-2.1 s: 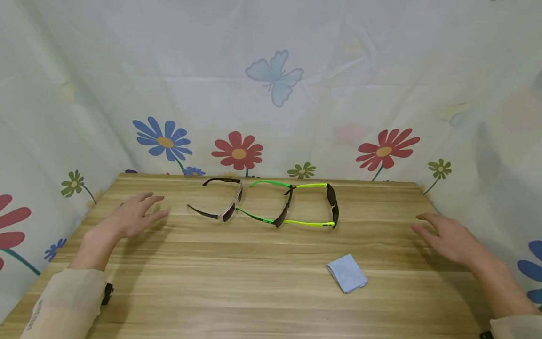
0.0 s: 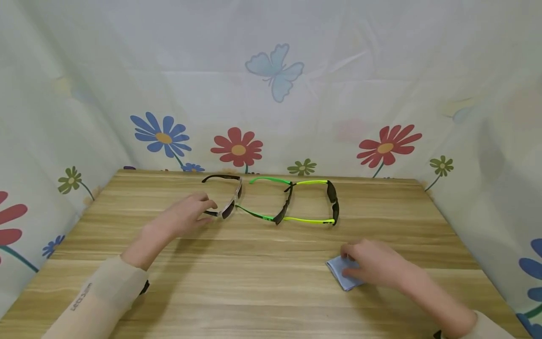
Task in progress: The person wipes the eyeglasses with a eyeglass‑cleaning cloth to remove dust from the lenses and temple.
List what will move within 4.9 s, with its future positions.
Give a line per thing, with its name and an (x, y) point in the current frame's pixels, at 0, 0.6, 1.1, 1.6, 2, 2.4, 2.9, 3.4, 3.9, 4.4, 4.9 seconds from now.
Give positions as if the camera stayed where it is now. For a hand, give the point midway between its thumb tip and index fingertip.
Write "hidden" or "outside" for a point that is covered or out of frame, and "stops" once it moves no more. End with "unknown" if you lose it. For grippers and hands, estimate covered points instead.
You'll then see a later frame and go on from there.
clear-framed sunglasses with black temples: (230, 198) (230, 198) (231, 197) (231, 197) (231, 196) (227, 196) (225, 197) (221, 197) (220, 204) (221, 208) (230, 209)
light blue cleaning cloth: (344, 272) (341, 273) (340, 272) (339, 271) (340, 270) (339, 267) (338, 263) (338, 260) (336, 258) stops
left hand: (222, 214) (223, 215) (223, 217) (223, 217) (223, 210) (223, 205) (222, 200) (218, 191) (215, 189) (217, 188) (224, 191)

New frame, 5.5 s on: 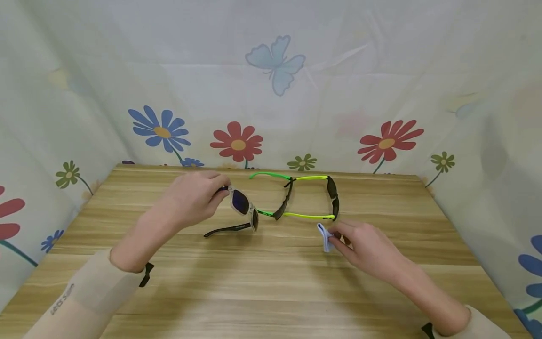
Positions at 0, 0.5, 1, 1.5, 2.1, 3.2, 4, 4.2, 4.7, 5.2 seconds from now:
clear-framed sunglasses with black temples: (244, 210) (257, 216) (269, 220) (278, 221) (283, 222) stops
light blue cleaning cloth: (325, 236) (316, 233) (311, 231) (300, 230) (296, 226) (291, 221) (295, 220) (292, 220) (287, 218) (294, 217)
left hand: (235, 192) (248, 201) (258, 205) (268, 207) (278, 212) stops
right hand: (330, 238) (321, 235) (316, 233) (306, 230) (300, 227) (295, 221) (299, 219) (295, 219) (291, 217) (297, 215)

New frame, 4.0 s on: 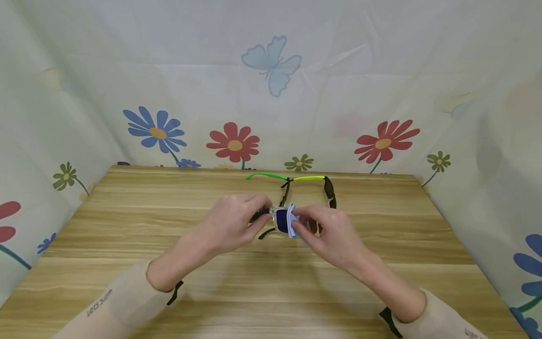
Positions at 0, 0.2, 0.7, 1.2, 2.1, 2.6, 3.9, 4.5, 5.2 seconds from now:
clear-framed sunglasses with black temples: (281, 221) (280, 221) (279, 220) (280, 219) (277, 222) (279, 219) (283, 222) (287, 243) (285, 232)
light blue cleaning cloth: (292, 221) (288, 221) (284, 220) (291, 218) (282, 220) (287, 218) (304, 216) stops
right hand: (296, 220) (292, 220) (287, 219) (294, 216) (286, 219) (290, 217) (307, 215) stops

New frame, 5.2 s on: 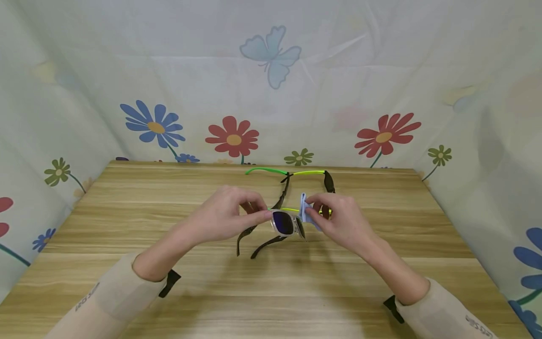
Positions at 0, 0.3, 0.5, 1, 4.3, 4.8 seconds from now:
clear-framed sunglasses with black temples: (285, 227) (282, 221) (283, 218) (283, 215) hidden hidden

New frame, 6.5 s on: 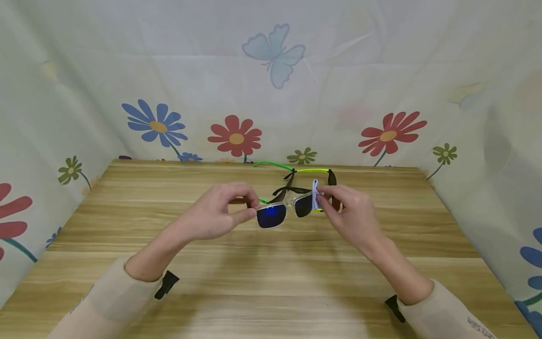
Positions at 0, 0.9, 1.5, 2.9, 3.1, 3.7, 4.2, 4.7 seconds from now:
clear-framed sunglasses with black temples: (286, 207) (280, 227) (282, 224) (288, 216) (288, 216) (285, 212) (282, 222) (283, 235)
light blue cleaning cloth: (316, 196) (313, 203) (293, 225) (296, 224) (294, 222) (293, 218) (301, 227) (296, 239)
left hand: (262, 212) (261, 220) (264, 217) (270, 213) (270, 215) (267, 214) (266, 219) (270, 226)
right hand: (319, 196) (317, 203) (297, 224) (299, 225) (300, 224) (301, 221) (302, 218) (298, 228)

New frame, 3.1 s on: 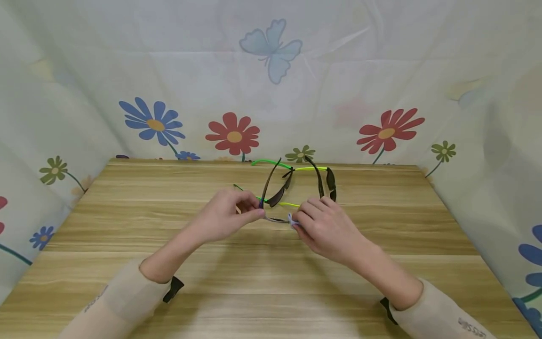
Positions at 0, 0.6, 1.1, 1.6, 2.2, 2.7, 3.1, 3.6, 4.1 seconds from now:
clear-framed sunglasses with black temples: (285, 213) (283, 209) (280, 219) (281, 233) stops
light blue cleaning cloth: (292, 219) (291, 216) (299, 224) (294, 237) (290, 242) (291, 243) (295, 235) (291, 241) (294, 236)
left hand: (268, 213) (265, 212) (264, 217) (268, 223) stops
right hand: (298, 221) (299, 219) (301, 215) (296, 226) (291, 235) (291, 234) (300, 232) stops

